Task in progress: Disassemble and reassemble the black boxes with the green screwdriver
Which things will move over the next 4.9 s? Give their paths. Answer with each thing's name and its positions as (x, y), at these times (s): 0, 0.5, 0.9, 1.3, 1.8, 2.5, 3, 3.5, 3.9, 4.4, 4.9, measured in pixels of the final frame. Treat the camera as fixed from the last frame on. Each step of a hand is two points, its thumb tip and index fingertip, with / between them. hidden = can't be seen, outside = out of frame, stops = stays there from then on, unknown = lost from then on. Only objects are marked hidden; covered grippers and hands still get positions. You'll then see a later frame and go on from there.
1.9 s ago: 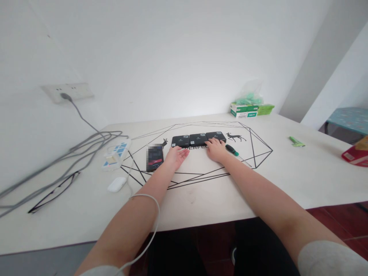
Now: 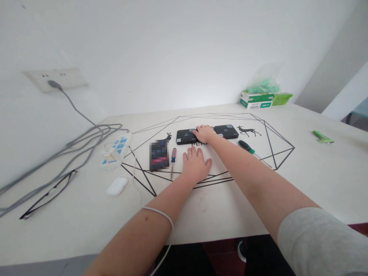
black box: (204, 135) (205, 138) (207, 141) (210, 147) stops
left hand: (210, 160)/(200, 149) (209, 159)/(196, 149) (211, 160)/(194, 148) (213, 163)/(196, 147) (212, 166)/(198, 149) (212, 174)/(197, 157) (216, 176)/(198, 157) unknown
right hand: (193, 131)/(197, 130) (193, 134)/(197, 133) (194, 141)/(199, 138) (196, 147)/(199, 141) (197, 148)/(200, 142) (199, 156)/(204, 143) (200, 155)/(204, 144) (200, 155)/(203, 145) (201, 157)/(204, 144) (198, 156)/(204, 144) (201, 150)/(210, 140)

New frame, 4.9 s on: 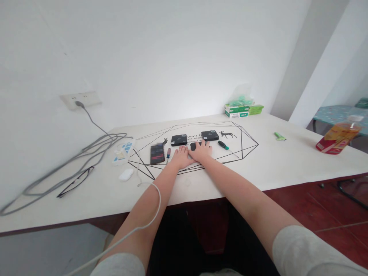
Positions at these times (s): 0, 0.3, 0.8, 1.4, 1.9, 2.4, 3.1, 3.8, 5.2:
black box: (199, 146) (198, 148) (194, 145) (198, 152) (199, 153) (199, 153) (201, 155) (201, 155) hidden
green and black screwdriver: (225, 147) (225, 147) (225, 147) (225, 147) (226, 148) (214, 134) (196, 131) (193, 134) (194, 134)
left hand: (196, 159)/(188, 147) (195, 159)/(189, 148) (196, 158)/(187, 142) (197, 162)/(190, 146) (197, 163)/(190, 146) (197, 163)/(190, 147) (200, 165)/(193, 147) (201, 165)/(194, 148) unknown
right hand: (189, 149)/(197, 142) (192, 153)/(198, 144) (195, 137)/(188, 142) (201, 146)/(202, 146) (208, 142)/(209, 142) (212, 134)/(214, 130) (195, 132)/(195, 124) (196, 131)/(191, 125) (194, 132)/(191, 127)

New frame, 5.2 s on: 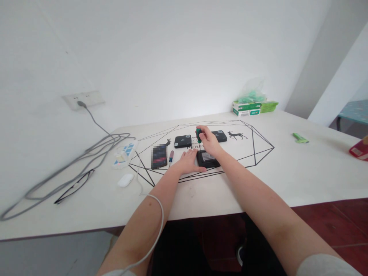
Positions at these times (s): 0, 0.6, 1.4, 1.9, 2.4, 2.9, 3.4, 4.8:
right hand: (200, 134)/(196, 128) (196, 137)/(198, 128) (202, 138)/(196, 127) (193, 138)/(197, 130) (201, 136)/(198, 124) stops

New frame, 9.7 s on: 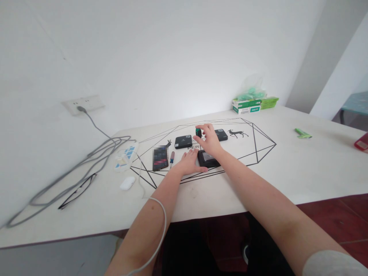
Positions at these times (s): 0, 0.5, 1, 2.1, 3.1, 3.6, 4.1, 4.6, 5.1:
green and black screwdriver: (199, 135) (198, 135) (199, 134) (206, 134) (202, 142) (203, 143) (201, 145) (203, 141) (200, 144)
right hand: (196, 137)/(195, 128) (197, 137)/(196, 126) (198, 136)/(198, 125) (205, 135)/(208, 125) (199, 144)/(199, 135) (199, 138)/(198, 136) (204, 135)/(199, 138) (198, 141)/(202, 136) (206, 137)/(199, 138)

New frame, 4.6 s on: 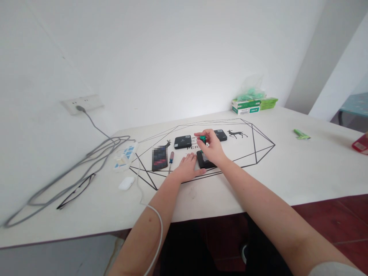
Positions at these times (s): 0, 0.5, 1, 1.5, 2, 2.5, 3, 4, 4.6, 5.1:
right hand: (198, 141)/(201, 136) (206, 138)/(199, 138) (200, 141)/(199, 138) (205, 138)/(197, 138) (196, 145)/(196, 137) (201, 142)/(200, 133) (202, 142)/(201, 134) (197, 142)/(195, 136) stops

